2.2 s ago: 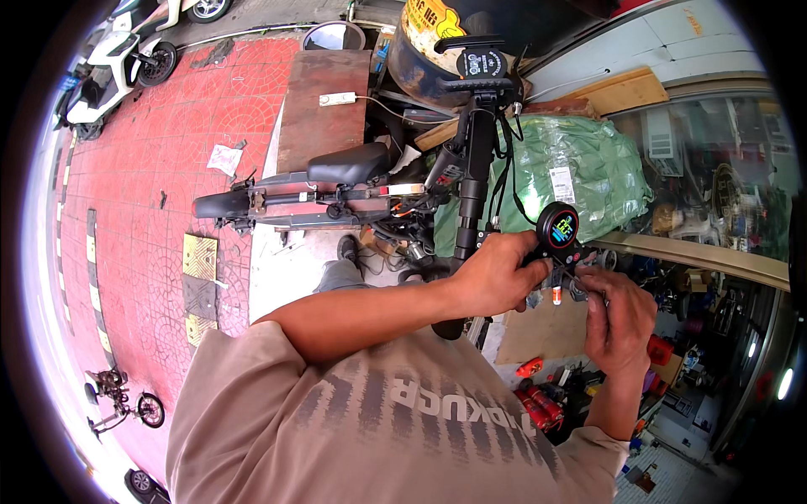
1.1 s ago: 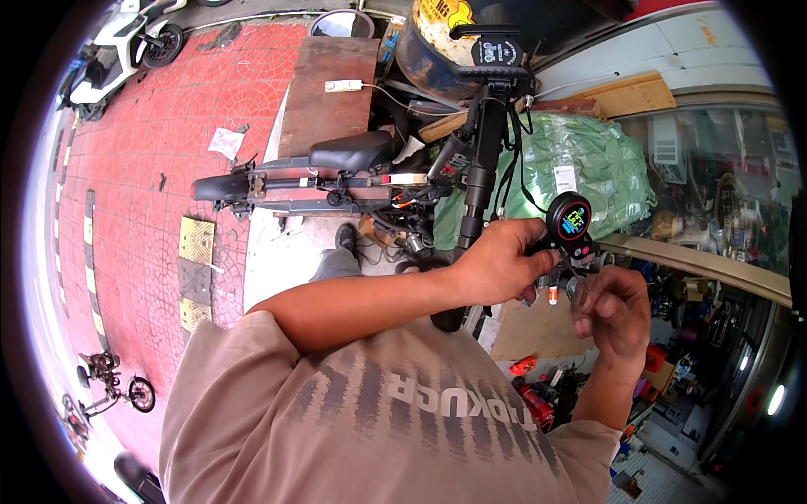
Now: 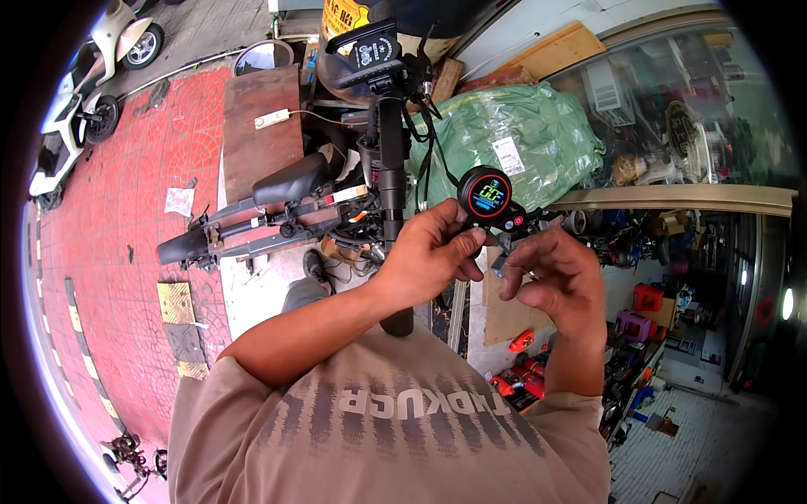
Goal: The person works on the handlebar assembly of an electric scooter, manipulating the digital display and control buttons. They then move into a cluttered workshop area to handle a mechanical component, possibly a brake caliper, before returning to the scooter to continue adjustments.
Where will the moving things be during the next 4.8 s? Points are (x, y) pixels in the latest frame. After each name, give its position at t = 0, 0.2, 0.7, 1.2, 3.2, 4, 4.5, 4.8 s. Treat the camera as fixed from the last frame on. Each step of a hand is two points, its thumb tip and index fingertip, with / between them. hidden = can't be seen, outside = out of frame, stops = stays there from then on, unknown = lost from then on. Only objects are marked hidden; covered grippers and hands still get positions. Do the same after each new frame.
round scooter display with throttle lever: (488, 197) (490, 198) (483, 189) (480, 189) (499, 202) (486, 204) (488, 204) (472, 191)
small metal hex key: hidden hidden (537, 262) hidden (548, 259) (506, 255) (489, 261) (494, 243)
left hand: (481, 235)/(485, 221) (482, 236)/(487, 219) (476, 224)/(476, 227) (476, 224)/(476, 227) (488, 240)/(475, 236) (482, 243)/(462, 231) (484, 239)/(468, 237) (477, 230)/(480, 218)
right hand: (518, 286)/(519, 270) (520, 298)/(517, 272) (530, 283)/(519, 253) (498, 245)/(510, 230) (531, 263)/(526, 256) (526, 278)/(525, 275) (505, 297)/(509, 264) (515, 274)/(510, 248)

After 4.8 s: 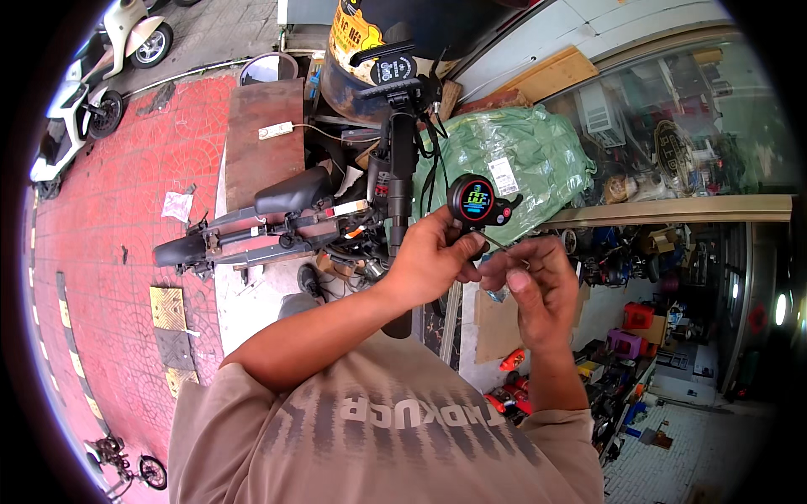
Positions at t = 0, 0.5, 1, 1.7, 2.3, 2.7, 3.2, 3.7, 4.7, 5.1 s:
round scooter display with throttle lever: (474, 202) (481, 214) (489, 218) (453, 216) (401, 217) (378, 222) (435, 209) (420, 211) (429, 208) (439, 201)
small metal hex key: (497, 244) (495, 262) hidden hidden hidden (499, 263) (502, 258) (452, 286) hidden hidden
left hand: (478, 238)/(481, 227) (480, 246)/(485, 229) (483, 253)/(485, 238) (455, 252)/(462, 233) (424, 259)/(411, 235) (393, 264)/(386, 249) (442, 251)/(445, 227) (416, 250)/(428, 231) (428, 246)/(438, 229) (423, 221)/(441, 196)
right hand: (517, 272)/(511, 250) (513, 277)/(502, 278) (527, 285)/(513, 270) (499, 291)/(504, 271) (520, 299)/(511, 264) (492, 275)/(501, 245) (482, 254)/(490, 247) (455, 267)/(447, 252) (488, 281)/(478, 257) (467, 224)/(471, 181)

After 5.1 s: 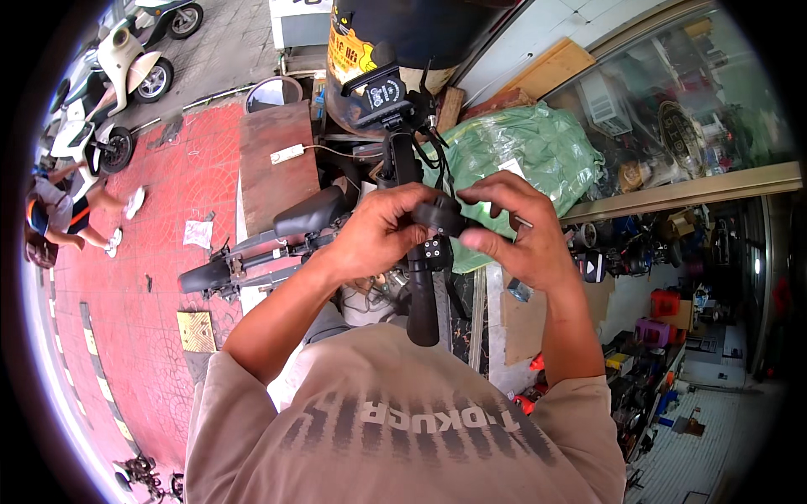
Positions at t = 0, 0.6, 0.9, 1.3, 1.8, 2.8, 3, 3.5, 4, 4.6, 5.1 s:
round scooter display with throttle lever: (443, 215) (456, 235) (456, 238) (459, 239) (460, 242) (482, 223) (490, 221) (477, 213) (501, 237) (482, 236) (466, 225)
black mounting clamp: (410, 219) hidden hidden hidden (435, 218) (441, 218) (418, 218) (298, 286) hidden hidden hidden
left hand: (431, 235)/(445, 210) (424, 229)/(452, 206) (422, 228)/(452, 206) (427, 229)/(452, 205) (426, 233)/(444, 197) (434, 232)/(443, 201) (415, 233)/(419, 204) (300, 282)/(299, 278) (280, 276)/(278, 281) (290, 250)/(289, 249) (453, 243)/(475, 194)
right hand: (470, 236)/(471, 194) (459, 241)/(460, 197) (464, 243)/(463, 199) (467, 242)/(466, 193) (462, 247)/(458, 213) (467, 233)/(471, 202) (470, 233)/(474, 202) (459, 227)/(462, 197) (476, 247)/(502, 222) (471, 242)/(475, 215) (472, 243)/(485, 209)

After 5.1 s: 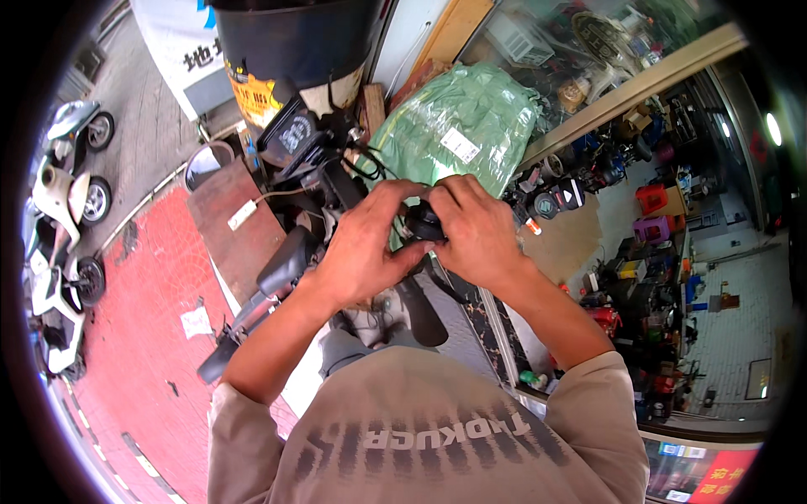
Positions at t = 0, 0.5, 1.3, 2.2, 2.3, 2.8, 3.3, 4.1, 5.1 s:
round scooter display with throttle lever: (424, 223) (429, 226) (432, 237) (452, 232) (453, 233) (460, 236) (440, 251) (413, 238) (414, 233)
left hand: (419, 245)/(420, 192) (418, 246)/(427, 206) (403, 252)/(424, 223) (428, 233)/(454, 210) (430, 232)/(452, 209) (435, 242)/(444, 224) (424, 250)/(416, 233) (411, 253)/(406, 240) (412, 257)/(408, 249)
right hand: (438, 236)/(436, 200) (447, 236)/(445, 199) (464, 271)/(474, 232) (461, 254)/(477, 232) (461, 253)/(477, 233) (458, 259)/(476, 245) (495, 273)/(511, 262) (463, 328)/(456, 323) (410, 307)/(407, 297)

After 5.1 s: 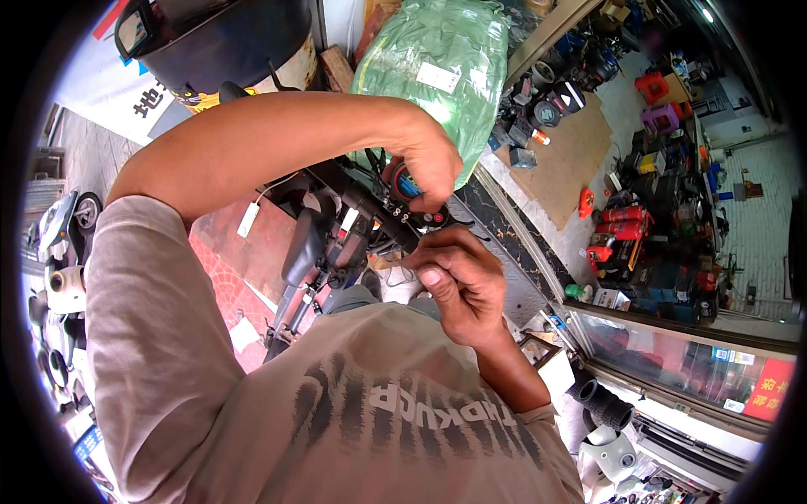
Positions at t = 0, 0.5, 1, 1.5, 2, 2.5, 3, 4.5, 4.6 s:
round scooter display with throttle lever: (409, 184) (413, 186) (422, 189) (433, 193) stops
small metal hex key: hidden hidden (389, 258) (420, 262) (397, 260) (405, 266) (436, 261) hidden hidden
left hand: (413, 210)/(408, 201) (423, 218)/(414, 208) (460, 212)/(451, 203) (460, 209)/(454, 209) (455, 205)/(445, 210) (454, 207)/(443, 211) (450, 210)/(438, 211) (453, 214)/(447, 215) (454, 214)/(448, 215)
right hand: (419, 270)/(414, 259) (415, 257)/(411, 249) (388, 262)/(390, 250) (408, 265)/(405, 252) (394, 258)/(395, 252) (396, 263)/(401, 255) (403, 250)/(412, 258) (376, 247)/(393, 251) (376, 246)/(393, 250)

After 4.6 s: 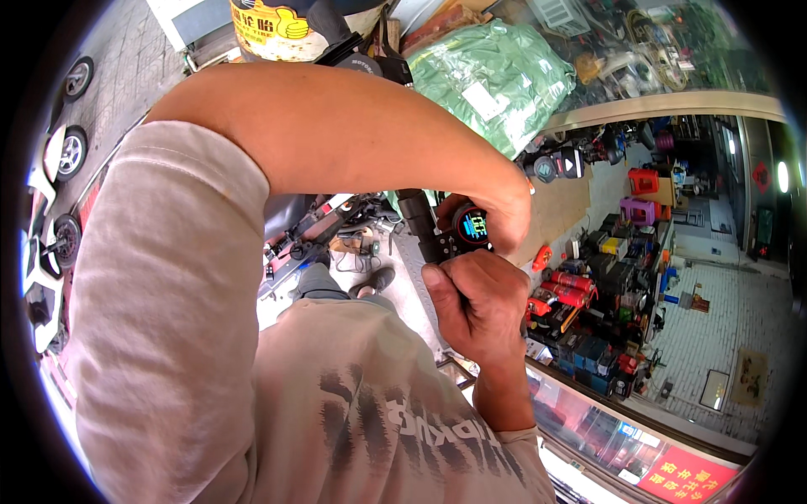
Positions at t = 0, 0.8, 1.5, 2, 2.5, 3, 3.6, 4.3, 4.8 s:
small metal hex key: hidden hidden (448, 283) (445, 271) (486, 287) (454, 271) (467, 270) (483, 269) (484, 300)
left hand: (486, 254)/(473, 249) (471, 261)/(463, 251) (478, 264)/(468, 250) stops
right hand: (434, 269)/(447, 278) (462, 255)/(453, 268) (456, 275)/(453, 263) (447, 270)/(450, 269) (456, 258)/(451, 270) (447, 275)/(446, 260) (463, 239)/(454, 255) (469, 267)/(449, 255) (474, 294)/(454, 279)

